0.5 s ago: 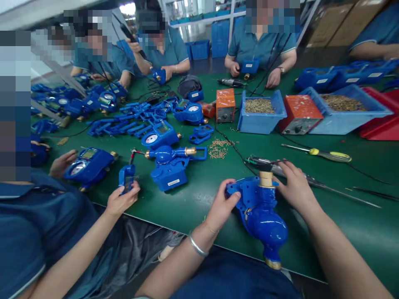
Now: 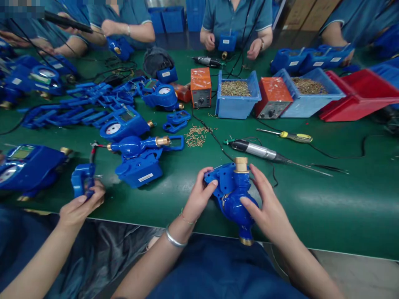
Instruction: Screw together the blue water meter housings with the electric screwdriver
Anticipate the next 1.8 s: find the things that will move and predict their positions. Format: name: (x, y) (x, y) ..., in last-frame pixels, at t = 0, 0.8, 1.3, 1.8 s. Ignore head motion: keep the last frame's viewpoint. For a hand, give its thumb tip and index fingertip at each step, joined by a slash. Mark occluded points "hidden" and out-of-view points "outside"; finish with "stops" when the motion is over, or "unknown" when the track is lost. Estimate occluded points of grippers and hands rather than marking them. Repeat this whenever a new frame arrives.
left hand: (217, 179)/(212, 170) (220, 185)/(214, 169) (221, 182)/(215, 170) (234, 220)/(220, 179)
right hand: (243, 192)/(251, 165) (231, 197)/(232, 170) (235, 189)/(233, 168) (268, 177)/(248, 193)

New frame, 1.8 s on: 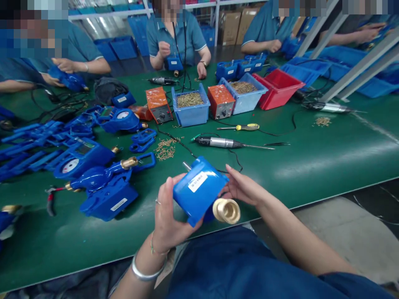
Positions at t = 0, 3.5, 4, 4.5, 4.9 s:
blue water meter with brass ends: (204, 193) (340, 144) stops
blue water meter with brass ends: (105, 189) hidden (173, 181) (190, 187) (198, 191)

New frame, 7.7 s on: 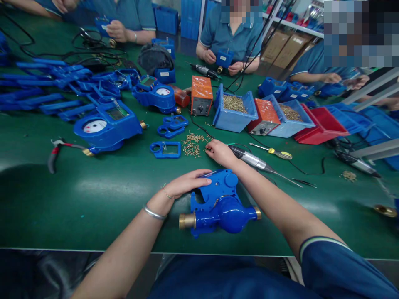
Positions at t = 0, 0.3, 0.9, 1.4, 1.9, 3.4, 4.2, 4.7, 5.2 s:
black and silver electric screwdriver: (252, 160) (252, 160) (252, 160) (252, 160) (252, 160) hidden (280, 177) (320, 218) (372, 271)
small brass screw: hidden (208, 150) (236, 193) (235, 193) (235, 189) hidden hidden hidden hidden
right hand: (207, 151)/(206, 150) (209, 150)/(208, 152) (237, 193)/(236, 194) (236, 192)/(236, 193) (236, 185)/(240, 187) unknown

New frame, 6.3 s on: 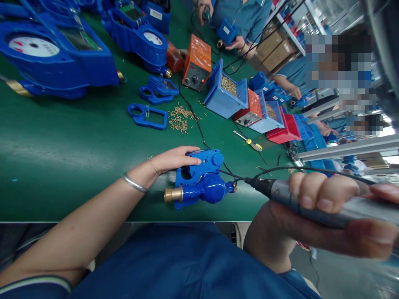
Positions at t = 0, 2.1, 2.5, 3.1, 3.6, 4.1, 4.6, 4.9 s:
black and silver electric screwdriver: (324, 203) hidden (275, 135) (233, 153) stops
blue water meter with brass ends: (201, 179) (203, 181) (200, 173) (185, 168) (190, 165) (199, 169) (204, 167) (210, 171)
left hand: (202, 163)/(203, 150) (200, 167)/(202, 153) (204, 161)/(205, 151) (187, 151)/(192, 147) (191, 150)/(195, 147) (165, 176)/(177, 161) (193, 152)/(197, 148) (197, 162)/(197, 148)

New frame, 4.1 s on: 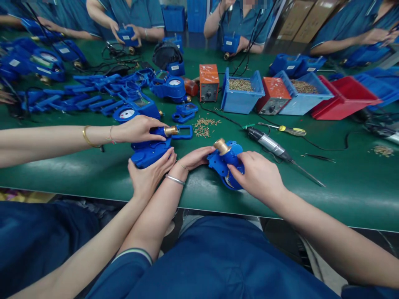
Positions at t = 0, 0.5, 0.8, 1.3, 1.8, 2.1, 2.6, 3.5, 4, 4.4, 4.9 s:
blue water meter with brass ends: (229, 164) (236, 164) (244, 166) (247, 170) (247, 169) (248, 173) (248, 173) (247, 169) (247, 168) (245, 168) (242, 168)
small brass screw: hidden hidden hidden hidden (220, 121) (213, 152) hidden hidden hidden hidden hidden
small brass screw: hidden hidden hidden hidden hidden hidden hidden (211, 138) (222, 126) hidden hidden
left hand: (192, 175)/(205, 162) (219, 150)/(224, 148) (225, 158)/(224, 147) (228, 160)/(227, 146) (230, 162)/(229, 146) (230, 165)/(232, 156) (232, 165)/(232, 160) (231, 166)/(227, 146) (230, 167)/(226, 147) unknown
right hand: (231, 166)/(239, 165) (239, 157)/(248, 160) (245, 145)/(256, 150) (217, 132)/(215, 133) (223, 119)/(219, 124) (217, 150)/(215, 153) (217, 153)/(219, 155) (212, 140)/(212, 139) (225, 127)/(224, 129) (239, 157)/(234, 161) (229, 167)/(232, 171)

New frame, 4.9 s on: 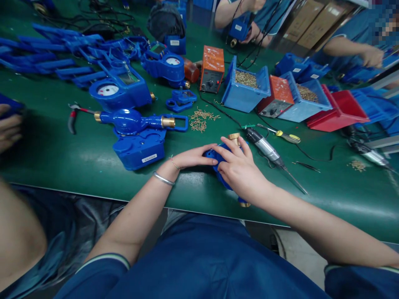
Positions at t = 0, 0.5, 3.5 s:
black and silver electric screwdriver: (266, 148) (263, 144) (233, 168)
left hand: (219, 164)/(222, 145) (219, 165)/(221, 145) (222, 170)/(225, 153)
right hand: (219, 168)/(220, 171) (261, 143)/(258, 130) unknown

